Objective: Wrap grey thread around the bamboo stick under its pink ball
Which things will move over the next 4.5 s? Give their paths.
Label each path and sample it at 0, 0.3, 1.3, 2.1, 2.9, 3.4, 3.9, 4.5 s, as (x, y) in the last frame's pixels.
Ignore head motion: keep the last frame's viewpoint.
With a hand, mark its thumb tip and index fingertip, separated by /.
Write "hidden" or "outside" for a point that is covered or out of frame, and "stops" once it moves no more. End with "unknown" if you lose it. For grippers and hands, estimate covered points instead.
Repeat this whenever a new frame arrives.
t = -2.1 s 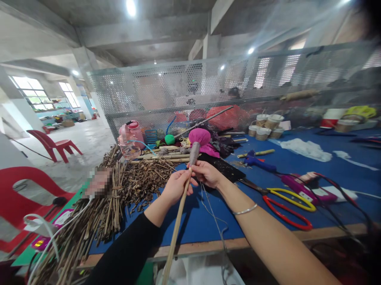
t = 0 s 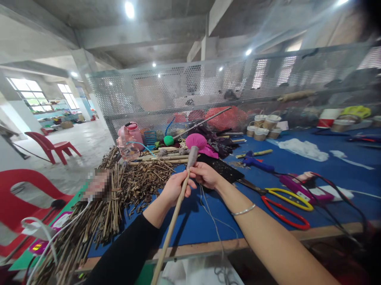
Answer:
bamboo stick with pink ball: (179, 203) (177, 204) (175, 196) (179, 199) (178, 201) (178, 200) (177, 198) (171, 201)
grey thread: (210, 212) (211, 212) (197, 194) (203, 204) (204, 206) (204, 205) (203, 203) (207, 207)
blue hot glue gun: (255, 162) (255, 162) hidden (215, 168) (214, 170) (252, 146) (257, 156) (262, 161)
left hand: (189, 169)/(194, 176) (191, 171)/(189, 168) (183, 171)/(185, 168) (191, 175)/(190, 170) (192, 177)/(191, 171) (192, 176)/(191, 171) (192, 174)/(190, 170) (188, 170)/(186, 165)

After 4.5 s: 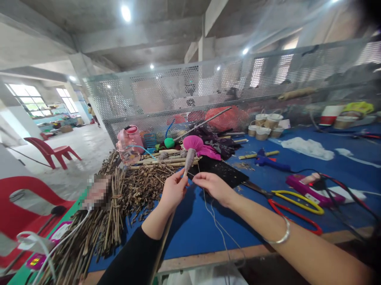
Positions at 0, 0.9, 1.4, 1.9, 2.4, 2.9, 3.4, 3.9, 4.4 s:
bamboo stick with pink ball: (174, 207) (177, 208) (178, 208) (181, 209) (183, 207) (184, 206) (184, 208) (185, 208) (185, 205)
grey thread: (213, 214) (212, 214) (214, 218) (215, 218) stops
left hand: (190, 175)/(188, 169) (190, 175)/(187, 168) (192, 175)/(185, 176) (191, 173)/(191, 178) stops
right hand: (193, 182)/(193, 183) (197, 167)/(197, 169) (194, 169)/(195, 173) (195, 169)/(196, 173) (195, 169)/(196, 173) (195, 169)/(198, 174) (195, 171)/(196, 175) (198, 171)/(198, 174) (194, 173)/(196, 176)

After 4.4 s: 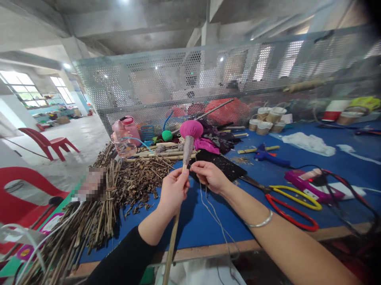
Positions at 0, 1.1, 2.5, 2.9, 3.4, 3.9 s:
bamboo stick with pink ball: (180, 199) (180, 203) (167, 236) (171, 214) (172, 218) (173, 223)
grey thread: (213, 211) (214, 214) (222, 236) (214, 218) (216, 219) (218, 223)
left hand: (190, 169)/(190, 172) (190, 170)/(192, 177) (184, 195)/(175, 198) (185, 192)/(176, 198) (180, 189)/(179, 196) (186, 193)/(180, 196)
right hand: (191, 167)/(193, 170) (193, 166)/(194, 169) (182, 186)/(183, 187) (181, 186)/(183, 188) stops

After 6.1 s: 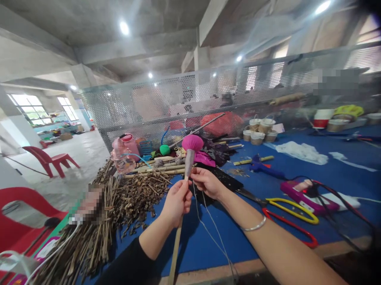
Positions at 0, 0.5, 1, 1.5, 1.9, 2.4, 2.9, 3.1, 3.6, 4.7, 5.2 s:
left hand: (189, 179)/(191, 185) (186, 183)/(189, 188) (182, 183)/(186, 188) (185, 185)/(185, 190) (179, 183)/(186, 190) (181, 187)/(188, 193) (192, 191)/(189, 196) (191, 189)/(188, 195) (186, 185)/(186, 192) (188, 188)/(186, 195) (190, 188)/(192, 194)
right hand: (189, 175)/(192, 176) (187, 179)/(189, 180) (186, 179)/(189, 181) (186, 179)/(190, 181) (185, 180)/(185, 176) (190, 182)/(185, 175) (191, 185)/(187, 176) (190, 183)/(187, 176) (189, 178)/(188, 177) stops

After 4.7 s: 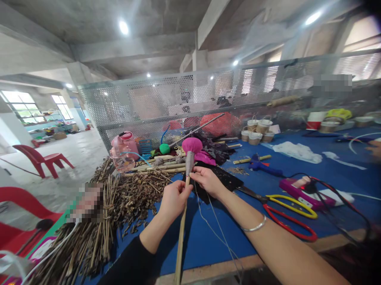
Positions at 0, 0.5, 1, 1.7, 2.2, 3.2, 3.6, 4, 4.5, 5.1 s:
bamboo stick with pink ball: (185, 210) (187, 211) (186, 209) (181, 207) (181, 208) (182, 212) (182, 208) (183, 209) (183, 209) (182, 202)
left hand: (191, 185)/(189, 192) (193, 185)/(194, 191) (192, 187)/(190, 193) (185, 178)/(186, 184) (185, 178)/(186, 185) (190, 182)/(188, 187) (190, 183)/(190, 187) (191, 184)/(190, 186) (191, 185)/(189, 186) (186, 181)/(184, 189)
right hand: (188, 174)/(188, 175) (190, 173)/(190, 171) (188, 175)/(187, 173) (186, 175)/(184, 172) (185, 173)/(186, 177) (185, 178)/(185, 179) (189, 170)/(194, 178) (189, 175)/(198, 177) (189, 170)/(194, 179) (187, 176)/(191, 179)

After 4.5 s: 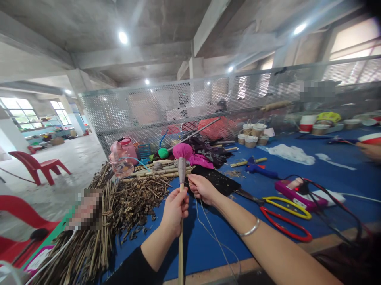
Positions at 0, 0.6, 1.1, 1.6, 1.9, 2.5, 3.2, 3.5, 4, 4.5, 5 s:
bamboo stick with pink ball: (182, 213) (180, 206) (181, 208) (181, 219) (176, 218) (175, 221) (178, 220) (179, 218) (178, 214) (181, 215) (181, 218)
left hand: (189, 189)/(188, 190) (184, 185)/(182, 193) (182, 183)/(186, 191) (184, 185)/(188, 190) (183, 184)/(181, 190) (183, 184)/(182, 190) (185, 187)/(186, 195) (186, 189)/(188, 196) (183, 186)/(185, 194) (192, 200)/(185, 197) (192, 199)/(185, 196)
right hand: (187, 174)/(192, 183) (185, 180)/(189, 183) (185, 183)/(188, 184) (185, 183)/(188, 185) (185, 183)/(190, 185) (185, 182)/(190, 184) (185, 190)/(185, 188) (184, 189)/(185, 188) (179, 186)/(183, 189) stops

